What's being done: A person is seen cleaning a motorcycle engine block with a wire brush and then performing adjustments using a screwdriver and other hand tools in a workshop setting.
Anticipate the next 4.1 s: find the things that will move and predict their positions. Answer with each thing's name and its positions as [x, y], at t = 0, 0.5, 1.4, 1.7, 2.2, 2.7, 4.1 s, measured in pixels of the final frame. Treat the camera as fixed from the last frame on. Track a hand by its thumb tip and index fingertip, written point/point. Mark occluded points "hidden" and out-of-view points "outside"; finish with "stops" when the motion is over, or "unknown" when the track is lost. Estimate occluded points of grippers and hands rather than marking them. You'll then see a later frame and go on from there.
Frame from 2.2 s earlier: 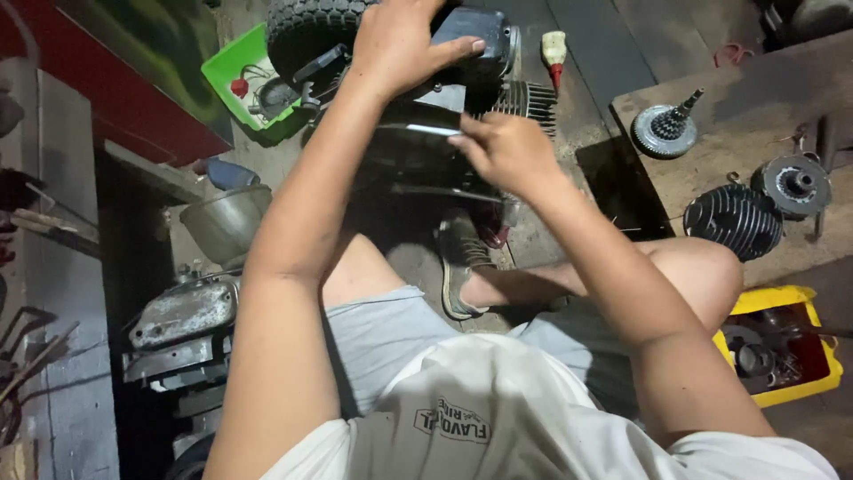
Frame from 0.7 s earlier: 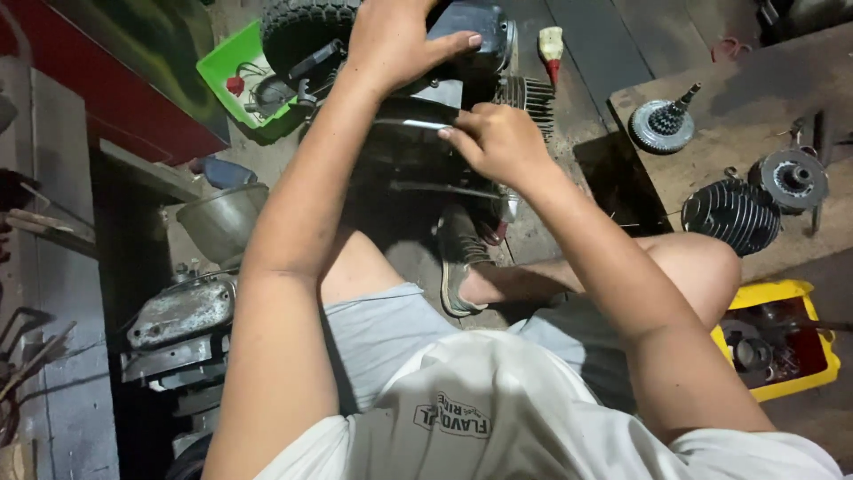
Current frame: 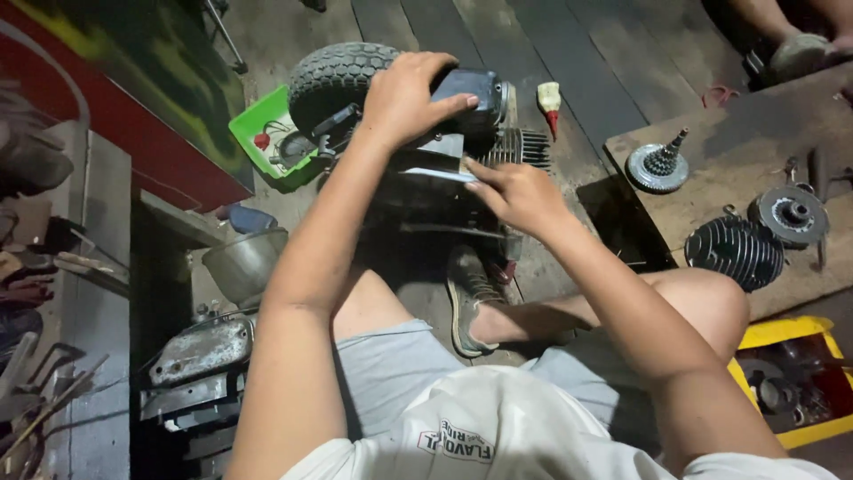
right hand: [472, 186]/[466, 162] [473, 188]/[469, 164] [452, 182]/[457, 177] [475, 179]/[471, 155] [479, 181]/[476, 159] [471, 179]/[468, 155] [482, 190]/[477, 165]

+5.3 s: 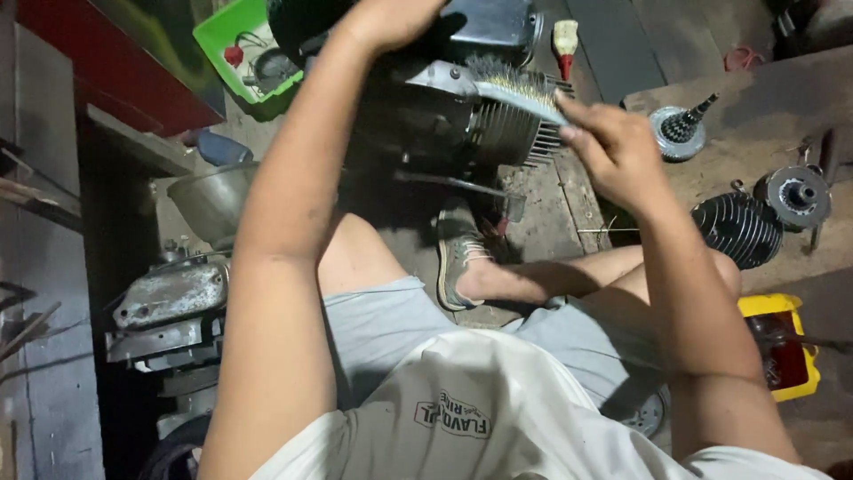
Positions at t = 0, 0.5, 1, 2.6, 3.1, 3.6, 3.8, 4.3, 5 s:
wire brush with red handle: [533, 101] [491, 112] [501, 101] [422, 45] [412, 32] [403, 25] [417, 40] [440, 55] [410, 38]
scooter engine with wheel: hidden hidden [418, 82] hidden [382, 81] stops
right hand: [558, 138]/[550, 109] [521, 139]/[513, 103] [535, 128]/[538, 102] [482, 87]/[442, 32] [449, 72]/[420, 11] [428, 63]/[421, 1] [443, 78]/[439, 21] [474, 89]/[458, 37] [471, 92]/[434, 27]

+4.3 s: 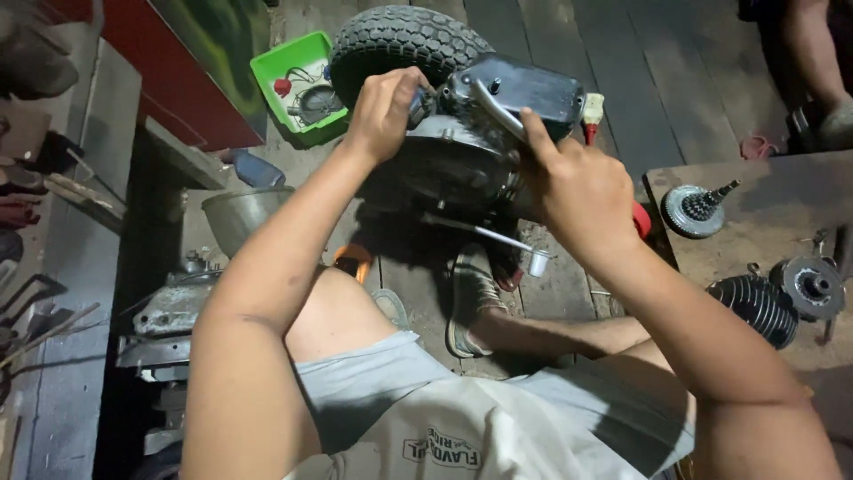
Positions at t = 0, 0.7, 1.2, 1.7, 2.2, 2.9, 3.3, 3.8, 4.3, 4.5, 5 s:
wire brush with red handle: [507, 119] [479, 99] [484, 102] [486, 106] [497, 113] [476, 105] [480, 103] [493, 111] [492, 114] [465, 104] [476, 105]
left hand: [410, 79]/[427, 101] [440, 102]/[419, 108] [445, 105]/[421, 104] [447, 104]/[419, 104] [431, 92]/[421, 107] [440, 88]/[426, 108] [447, 92]/[428, 100] [455, 95]/[430, 97] [454, 94]/[430, 97] [454, 103]/[430, 94] [456, 102]/[431, 97]
right hand: [534, 152]/[526, 105] [528, 153]/[503, 93] [530, 157]/[506, 100] [528, 154]/[505, 102] [537, 161]/[517, 107] [523, 155]/[501, 99] [520, 150]/[507, 109] [526, 157]/[512, 113] [523, 160]/[510, 115] [504, 145]/[489, 103] [514, 148]/[502, 109]

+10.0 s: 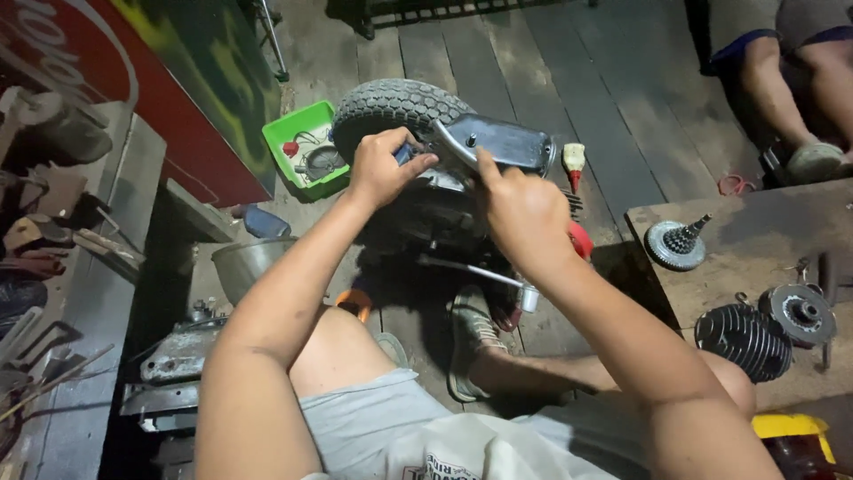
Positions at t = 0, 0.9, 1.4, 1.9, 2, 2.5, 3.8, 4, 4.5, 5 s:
wire brush with red handle: [464, 153] [484, 167] [479, 167] [475, 168] [472, 163] [478, 166] [507, 217] [509, 224] [499, 239] [526, 228]
left hand: [438, 154]/[416, 149] [438, 152]/[415, 150] [439, 151]/[415, 152] [438, 151]/[416, 151] [439, 153]/[416, 151] [439, 154]/[416, 152] [442, 136]/[430, 121] [495, 170]/[476, 130] [499, 177]/[485, 128] [517, 206]/[489, 128]
right hand: [502, 187]/[481, 157] [515, 205]/[497, 166] [514, 205]/[493, 167] [513, 207]/[492, 169] [506, 200]/[487, 166] [513, 203]/[493, 168] [550, 240]/[523, 211] [543, 241]/[523, 217] [528, 258]/[525, 214] [539, 255]/[559, 215]

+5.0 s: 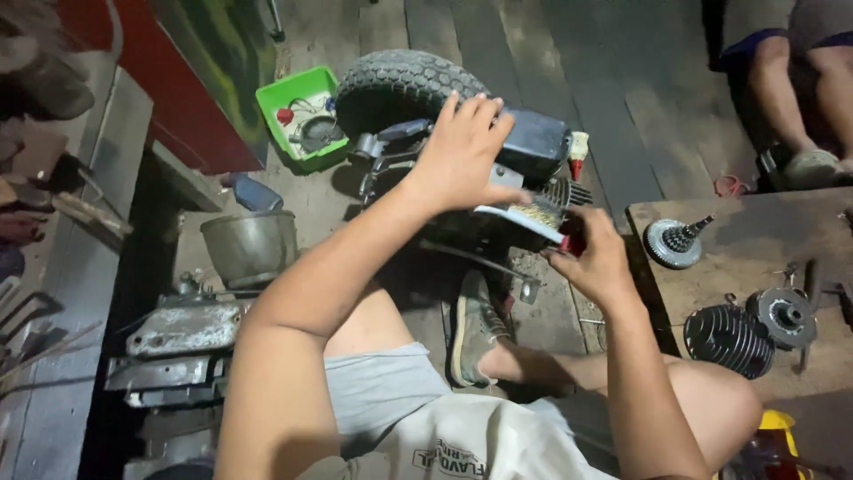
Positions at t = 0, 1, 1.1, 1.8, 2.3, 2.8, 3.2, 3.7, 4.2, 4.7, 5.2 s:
wire brush with red handle: [536, 221] [522, 215] [524, 215] [514, 209] [519, 211] [513, 213] [521, 215] [519, 213] [522, 213] [516, 212] [512, 212]
scooter engine with wheel: [449, 168] [450, 161] [450, 161] [458, 164] [462, 164] [466, 175] [467, 175] [468, 175] [468, 174] stops
left hand: [532, 200]/[510, 116] [534, 165]/[524, 107] [535, 165]/[525, 106] [535, 166]/[525, 106] [535, 164]/[526, 105] [531, 166]/[530, 107] stops
right hand: [547, 250]/[571, 210] [518, 223]/[556, 247] [523, 224]/[561, 248] [507, 213]/[549, 243] [508, 213]/[549, 243] [503, 222]/[537, 246] [515, 224]/[551, 250] [509, 222]/[544, 246] [512, 223]/[548, 246] [504, 224]/[540, 245] [502, 223]/[538, 245]

